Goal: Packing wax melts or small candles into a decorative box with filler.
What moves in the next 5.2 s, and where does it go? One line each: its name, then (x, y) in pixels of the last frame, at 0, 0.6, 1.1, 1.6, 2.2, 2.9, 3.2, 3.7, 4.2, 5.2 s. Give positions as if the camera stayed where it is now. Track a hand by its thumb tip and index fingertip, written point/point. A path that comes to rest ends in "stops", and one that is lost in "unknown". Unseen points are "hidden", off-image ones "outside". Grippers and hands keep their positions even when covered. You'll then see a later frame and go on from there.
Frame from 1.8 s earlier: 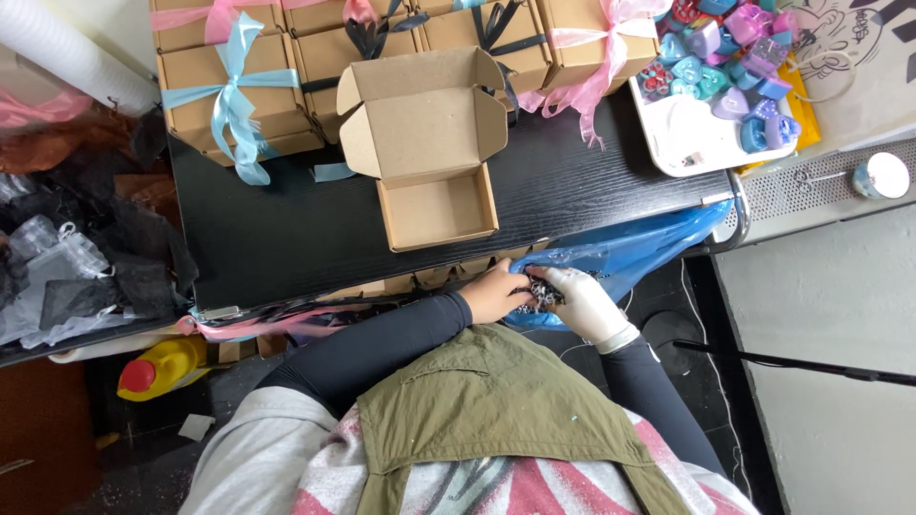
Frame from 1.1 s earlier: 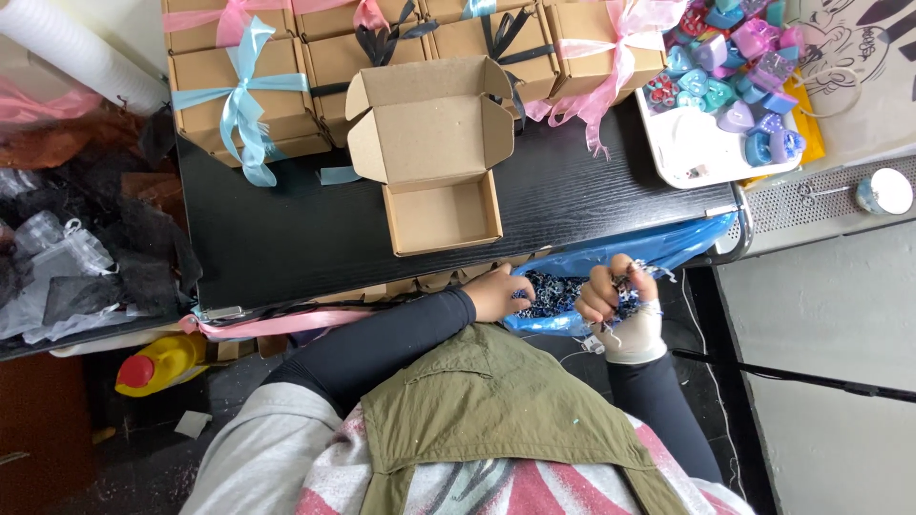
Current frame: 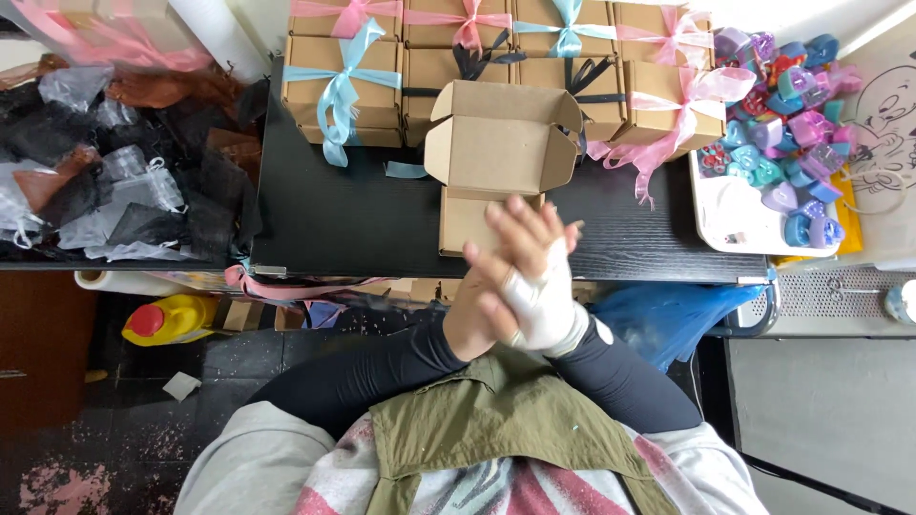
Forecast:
blue, black and white shredded paper filler: (518, 272) (470, 211) (482, 217) (485, 221) (482, 241) (490, 247) (492, 241) (488, 244) (492, 242) (496, 238)
left hand: (506, 261)/(538, 234) (497, 216)/(493, 168) (461, 252)/(471, 244) (465, 251)/(471, 244) (460, 264)/(461, 260) (478, 285)/(446, 259) (487, 296)/(467, 264) (482, 300)/(459, 254) (481, 294)/(460, 257) (473, 280)/(461, 253)
right hand: (481, 303)/(474, 244) (537, 259)/(552, 225) (477, 287)/(488, 233) (482, 285)/(484, 257) (503, 254)/(501, 244) (497, 319)/(511, 256) (503, 322)/(509, 254) (497, 316)/(514, 253) (496, 319)/(521, 267) (774, 224)/(783, 197)

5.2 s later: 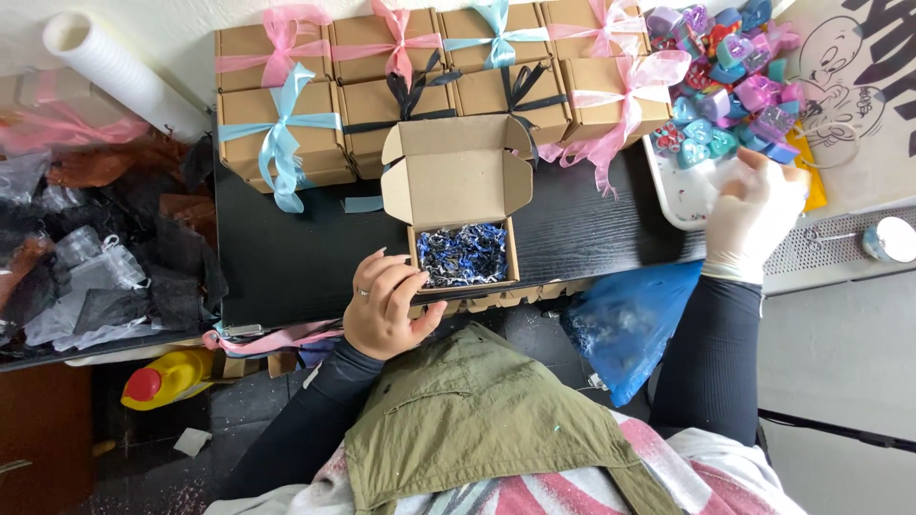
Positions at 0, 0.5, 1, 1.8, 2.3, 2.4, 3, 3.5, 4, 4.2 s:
red and teal flower-shaped candle: (666, 139) (666, 139) (684, 155) (490, 320) (477, 329) (475, 332) (470, 310) (454, 288) (464, 301) (465, 304)
white wiping tissue: (697, 187) hidden hidden (541, 295) (516, 323) (516, 321) (506, 280) (517, 291) (511, 321) (511, 327)
left hand: (442, 297)/(424, 273) (441, 302)/(424, 276) (437, 301)/(419, 273) (481, 332)/(503, 278) (459, 339)/(469, 258) (462, 352)/(478, 266) (488, 346)/(477, 263) (449, 311)/(466, 262) (476, 334)/(470, 269) (481, 338)/(472, 274)
right hand: (730, 191)/(734, 164) (681, 160)/(695, 133) (672, 180)/(699, 161) (535, 351)/(544, 260) (505, 342)/(515, 307) (506, 342)/(518, 308) (498, 282)/(508, 259) (532, 282)/(541, 262) (492, 318)/(494, 313) (494, 320)/(498, 324)

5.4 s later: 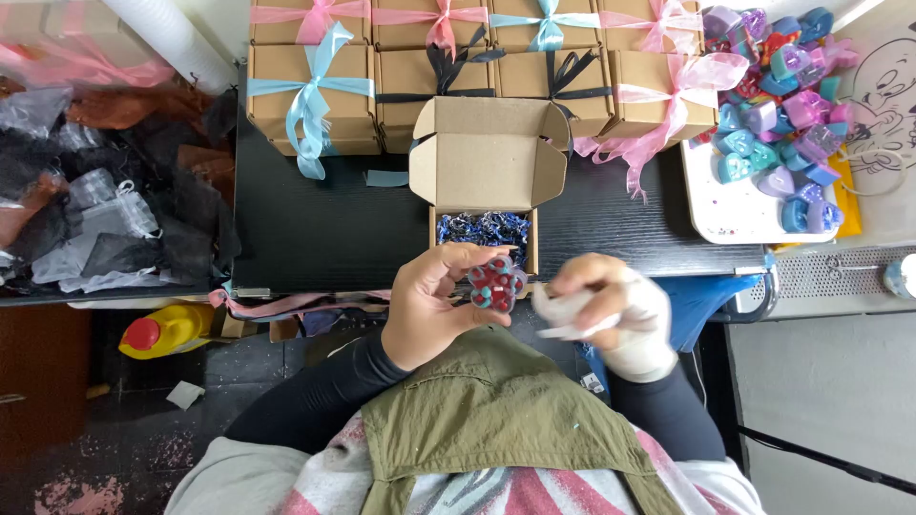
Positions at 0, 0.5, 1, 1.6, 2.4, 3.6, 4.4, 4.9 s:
red and teal flower-shaped candle: (495, 283) (489, 295) (494, 299) (478, 284) (477, 264) (513, 316) (356, 237) (343, 231)
light blue heart-shaped candle: (734, 167) (734, 167) (734, 167) (734, 167) (734, 167) (734, 167) (740, 161) (686, 198)
white wiping tissue: (570, 310) (529, 312) (561, 266) (516, 329) (498, 305) (492, 343) (619, 282) (684, 251)
left hand: (503, 322)/(494, 257) (497, 333)/(489, 269) (500, 346)/(504, 276) (477, 318)/(480, 259) (471, 301)/(486, 246) (530, 352)/(524, 295) (388, 251)/(349, 226) (402, 249)/(345, 201)
right hand: (581, 331)/(587, 318) (516, 329)/(526, 323) (553, 262)/(576, 250) (519, 345)/(516, 328) (485, 296)/(477, 279) (555, 276)/(482, 276) (719, 167)/(757, 189) (678, 207)/(705, 209)

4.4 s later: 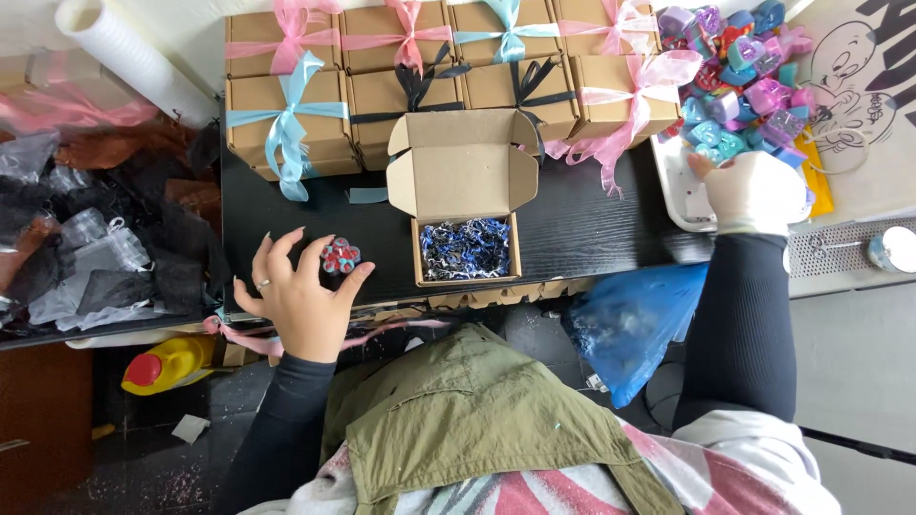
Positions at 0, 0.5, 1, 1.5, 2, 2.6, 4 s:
light blue heart-shaped candle: (708, 154) (653, 195) (462, 287) (465, 326) (459, 325) (436, 308) (411, 312)
white wiping tissue: (599, 281) (660, 245) (503, 311) (487, 287) (485, 305) (488, 296) (521, 321)
left hand: (372, 269)/(333, 247) (384, 266)/(325, 224) (459, 309)/(469, 255) (466, 344)/(465, 284) (472, 343)/(466, 280) (453, 339)/(443, 278) (440, 338)/(417, 287)
right hand: (691, 162)/(730, 179) (649, 203)/(676, 203) (475, 330)/(486, 267) (486, 297)/(481, 281) (478, 335)/(467, 298) (501, 296)/(490, 279) (565, 305)/(546, 315)

